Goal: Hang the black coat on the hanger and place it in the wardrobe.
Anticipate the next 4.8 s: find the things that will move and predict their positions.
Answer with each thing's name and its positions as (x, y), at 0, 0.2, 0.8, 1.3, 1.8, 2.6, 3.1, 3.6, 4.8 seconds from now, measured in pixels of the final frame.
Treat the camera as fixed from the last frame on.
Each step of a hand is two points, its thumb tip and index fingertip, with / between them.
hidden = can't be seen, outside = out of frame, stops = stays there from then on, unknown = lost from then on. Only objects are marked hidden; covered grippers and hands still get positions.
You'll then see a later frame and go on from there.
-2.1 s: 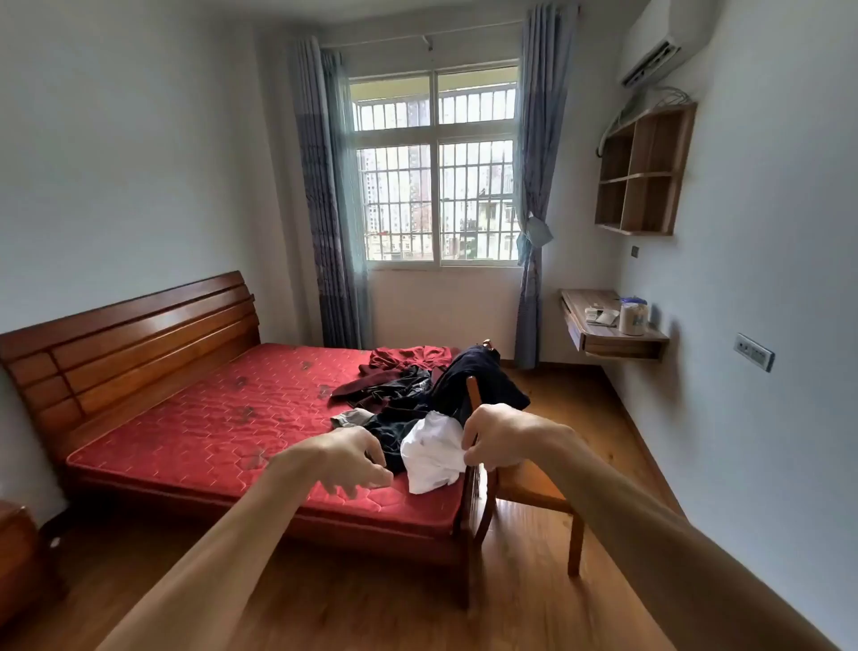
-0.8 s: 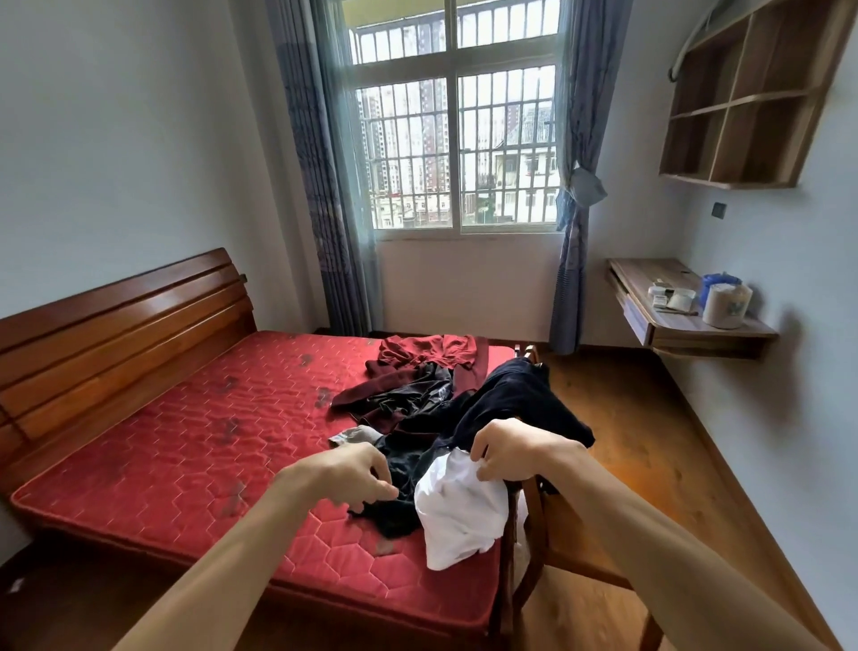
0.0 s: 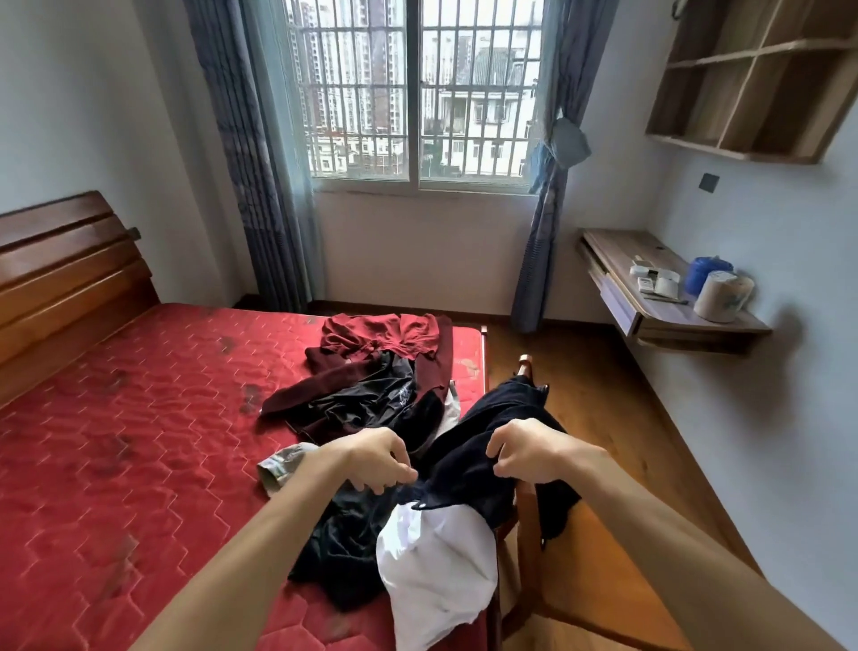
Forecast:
black coat: (480, 459) (480, 459) (492, 460) (498, 473) (522, 425) (663, 485) (692, 582) (486, 632) hidden
left hand: (414, 473)/(408, 477) (420, 454)/(413, 460) (459, 454)/(451, 465) (465, 467)/(448, 481) (494, 393)/(459, 400) (556, 371)/(546, 373) (523, 478)/(530, 471) (212, 592)/(222, 546) unknown
right hand: (496, 467)/(486, 451) (495, 443)/(495, 442) (502, 407)/(485, 403) (494, 396)/(497, 393) (561, 349)/(566, 360) (857, 350)/(850, 359) outside (618, 411)/(620, 401) outside

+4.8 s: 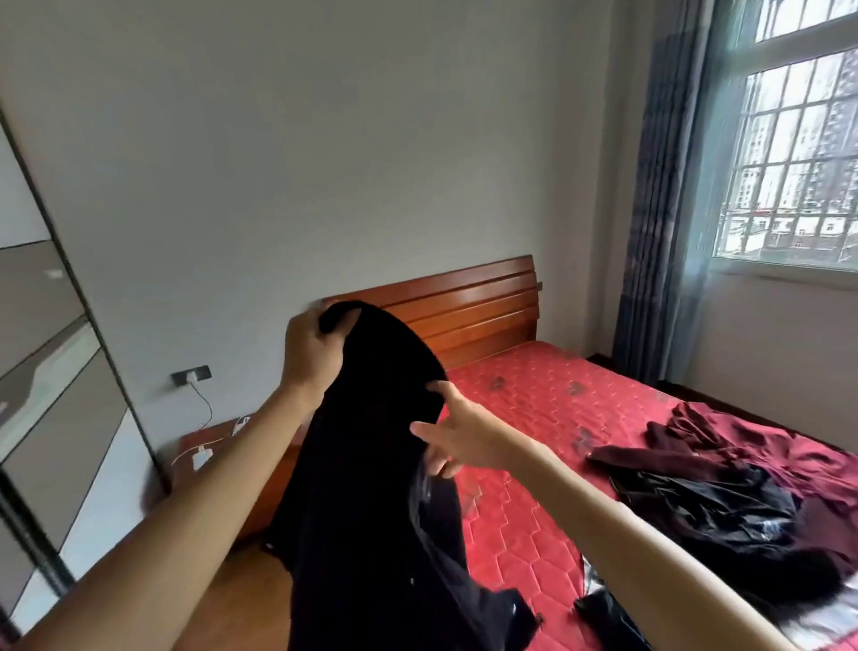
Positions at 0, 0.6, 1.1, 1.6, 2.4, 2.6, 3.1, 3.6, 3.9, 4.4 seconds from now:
black coat: (369, 497) (424, 466) (416, 458) (387, 453) (333, 460) (307, 448) (200, 451) (112, 445) (59, 423) outside
left hand: (354, 310)/(367, 310) (403, 320)/(382, 284) (335, 353)/(343, 366) (367, 290)/(372, 286) (227, 414)/(246, 410) (241, 401)/(243, 415) (97, 479)/(86, 470) outside outside outside
right hand: (414, 432)/(425, 390) (410, 346)/(408, 361) (402, 315)/(404, 331) (408, 405)/(421, 373) (294, 323)/(290, 321) (256, 320)/(251, 315) (182, 307)/(174, 300) (128, 300)/(125, 300) (65, 293)/(104, 308) outside

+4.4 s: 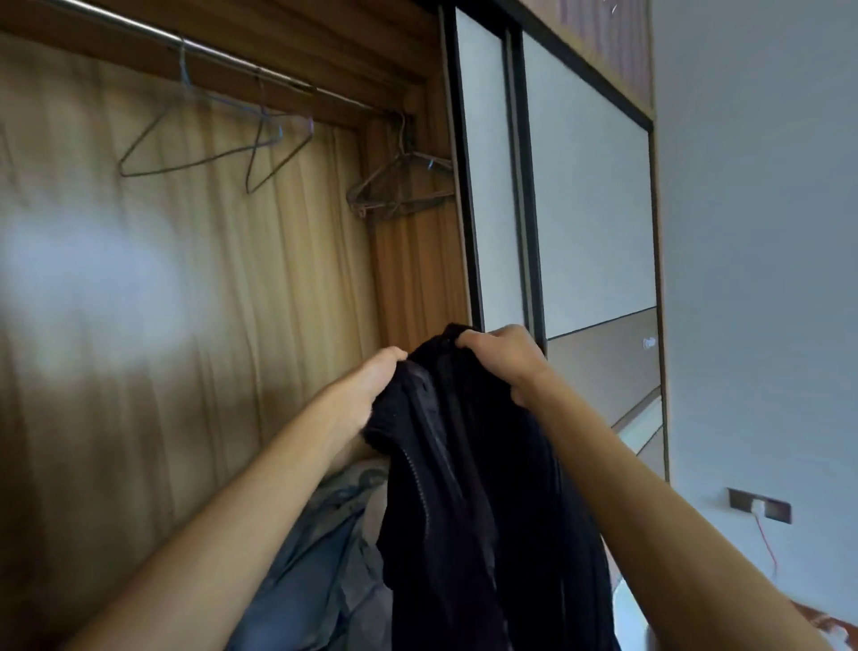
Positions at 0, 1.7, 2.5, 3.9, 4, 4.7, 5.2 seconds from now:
black coat: (489, 503) hidden (178, 380) (329, 622) outside outside outside
pink wire hanger: hidden outside (33, 65) (385, 379) (414, 400) outside hidden
right hand: (455, 338)/(463, 359) outside (64, 100)/(39, 69) unknown

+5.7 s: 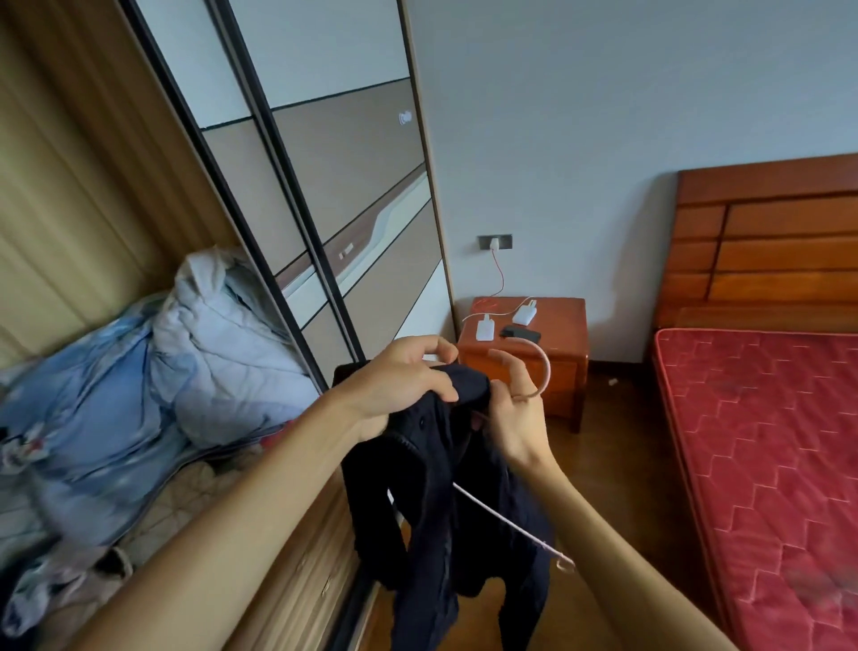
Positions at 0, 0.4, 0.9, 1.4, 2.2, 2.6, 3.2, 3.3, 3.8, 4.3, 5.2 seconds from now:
black coat: (442, 503) (436, 476) (433, 510) (396, 539) (373, 539) (376, 532) (408, 504) (398, 496) (379, 446) (186, 392) outside
pink wire hanger: (503, 450) (510, 429) (497, 413) (483, 416) (358, 409) (354, 410) (380, 325) (361, 331) (274, 308) (30, 232) outside
left hand: (455, 397)/(457, 373) (446, 375)/(410, 360) (466, 386)/(438, 389) (439, 379)/(412, 380) (294, 394)/(296, 389) (291, 400)/(283, 406) (380, 366)/(388, 378) (360, 334)/(377, 353) (304, 333)/(285, 335) (81, 244)/(70, 247) outside
right hand: (495, 379)/(484, 349) (518, 362)/(495, 337) (525, 384)/(528, 385) (561, 511)/(548, 494) (483, 489)/(494, 486) (490, 424)/(518, 415) (375, 369)/(374, 351) (360, 376)/(364, 348) (451, 313)/(435, 288) (220, 246)/(266, 277) outside

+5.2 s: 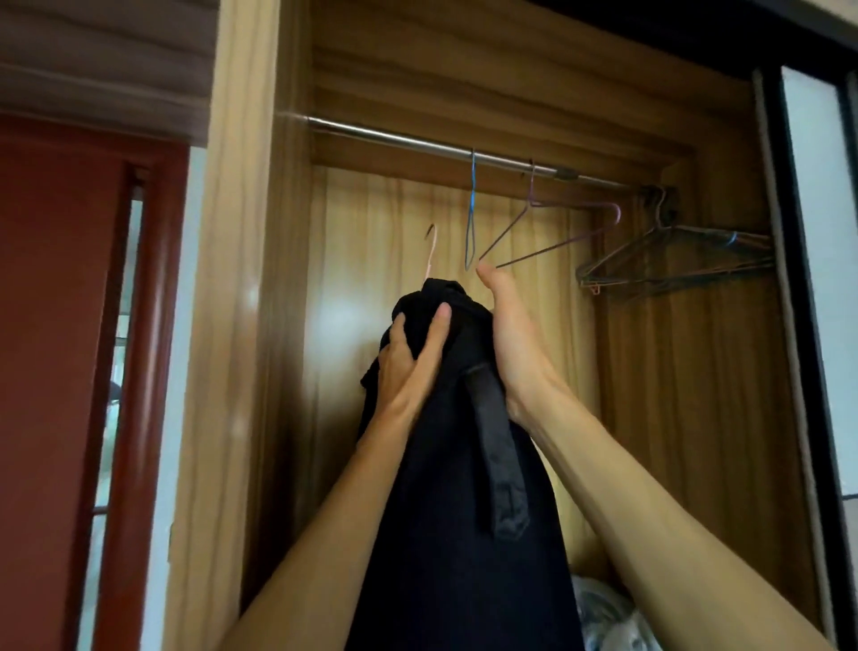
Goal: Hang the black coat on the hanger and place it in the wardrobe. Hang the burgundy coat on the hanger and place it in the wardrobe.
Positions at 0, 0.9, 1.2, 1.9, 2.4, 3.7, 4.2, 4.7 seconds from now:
black coat: (456, 490) (408, 344) (409, 348) (413, 398) (443, 462) hidden hidden hidden
pink wire hanger: (429, 268) (402, 165) (405, 163) (390, 189) (390, 189) hidden hidden hidden
left hand: (452, 299)/(411, 306) (416, 204)/(422, 170) (406, 215)/(397, 185) (397, 292)/(389, 243) (428, 366)/(434, 327) unknown
right hand: (466, 259)/(435, 309) (425, 181)/(413, 212) (428, 168)/(421, 183) (422, 225)/(424, 236) (512, 326)/(502, 325) unknown

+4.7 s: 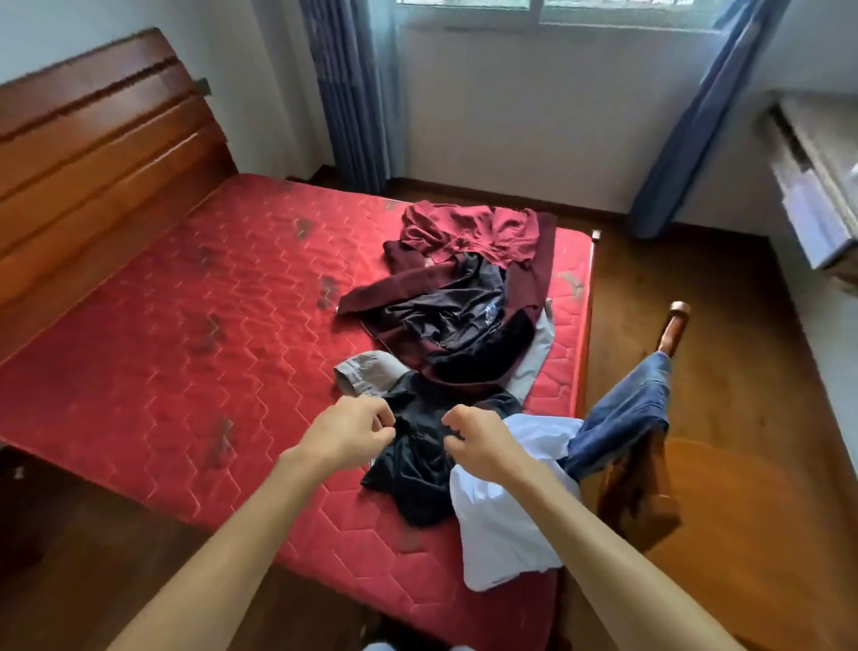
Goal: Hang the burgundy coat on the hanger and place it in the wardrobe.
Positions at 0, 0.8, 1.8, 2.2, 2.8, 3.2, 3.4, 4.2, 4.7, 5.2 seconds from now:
burgundy hooded coat: (449, 315) (449, 315) (433, 287) (427, 282) (452, 240) (451, 236) (473, 213) (482, 181) (460, 158) (521, 164)
left hand: (391, 429)/(393, 427) (449, 385)/(456, 385) (435, 329)/(447, 330) (422, 288)/(435, 285) (481, 217)/(450, 184) (447, 59)/(443, 75) (468, 5)/(455, 17) (399, 151)/(350, 139) (413, 180)/(342, 168) (345, 76)/(313, 65)
right hand: (453, 439)/(444, 424) (499, 410)/(497, 403) (479, 354)/(471, 377) (448, 312)/(435, 317) (445, 94)/(443, 93) (480, 143)/(496, 141) (404, 196)/(476, 168) outside outside outside

